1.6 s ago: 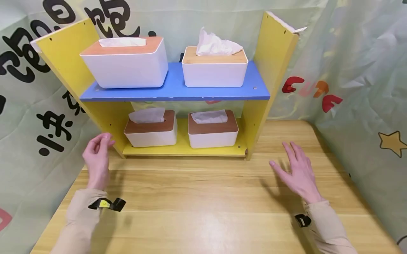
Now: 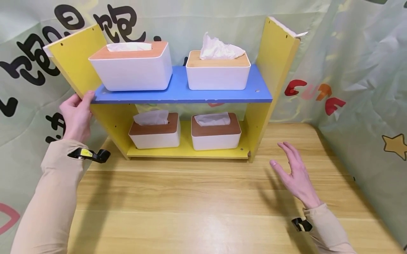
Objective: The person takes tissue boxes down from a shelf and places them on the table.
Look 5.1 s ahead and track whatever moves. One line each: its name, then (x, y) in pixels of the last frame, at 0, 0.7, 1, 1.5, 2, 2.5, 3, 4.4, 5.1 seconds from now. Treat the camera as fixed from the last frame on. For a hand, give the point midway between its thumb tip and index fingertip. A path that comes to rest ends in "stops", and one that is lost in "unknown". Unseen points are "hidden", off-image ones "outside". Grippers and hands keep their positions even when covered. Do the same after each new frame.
right hand: (280, 152) (275, 151) (273, 147) (274, 134) (270, 120) (260, 100) (249, 76) (239, 51) (238, 53)

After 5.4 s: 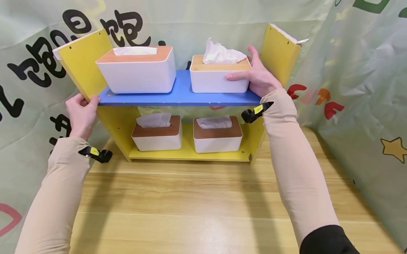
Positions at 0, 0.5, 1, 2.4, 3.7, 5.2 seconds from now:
white tissue box with light bamboo lid: (221, 73) (217, 73) (213, 74) (210, 73) (214, 71) (233, 86)
right hand: (241, 58) (240, 59) (238, 62) (228, 66) (234, 59) (260, 74)

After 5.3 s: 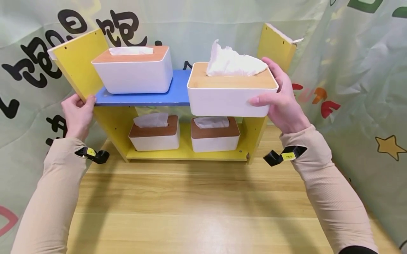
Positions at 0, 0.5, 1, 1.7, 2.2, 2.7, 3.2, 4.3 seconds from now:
white tissue box with light bamboo lid: (232, 89) (245, 109) (262, 131) (286, 150) (304, 157) (301, 160) (292, 160) (288, 159)
right hand: (259, 76) (271, 96) (288, 124) (313, 145) (331, 156) (326, 158) (317, 157) (311, 155)

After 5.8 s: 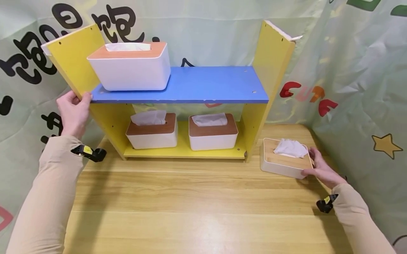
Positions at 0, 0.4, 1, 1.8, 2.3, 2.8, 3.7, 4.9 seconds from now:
white tissue box with light bamboo lid: (286, 157) (285, 157) (283, 150) (281, 146) stops
right hand: (310, 159) (303, 160) (303, 150) (300, 143) (301, 142) (301, 142) (304, 143) (305, 146)

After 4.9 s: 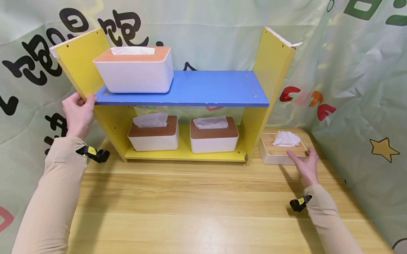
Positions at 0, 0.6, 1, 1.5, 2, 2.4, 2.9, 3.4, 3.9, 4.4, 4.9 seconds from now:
right hand: (305, 149) (306, 142) (304, 136) (294, 130) (270, 129) (253, 119) (231, 98) (212, 74) (195, 64) (179, 61) (173, 61)

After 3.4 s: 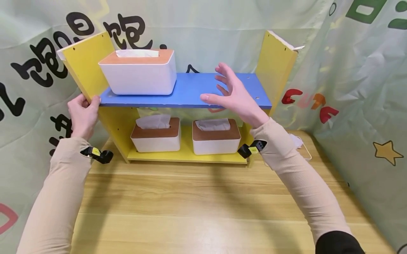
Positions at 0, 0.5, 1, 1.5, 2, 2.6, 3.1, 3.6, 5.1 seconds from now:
tall white tissue box with orange wooden lid: (139, 73) (139, 73) (139, 73) (139, 73) (139, 73) (139, 72) (138, 72) (139, 72) (142, 64)
right hand: (215, 76) (198, 66) (183, 63) (176, 64) (170, 62) (168, 60) (164, 63) (164, 59) (171, 51)

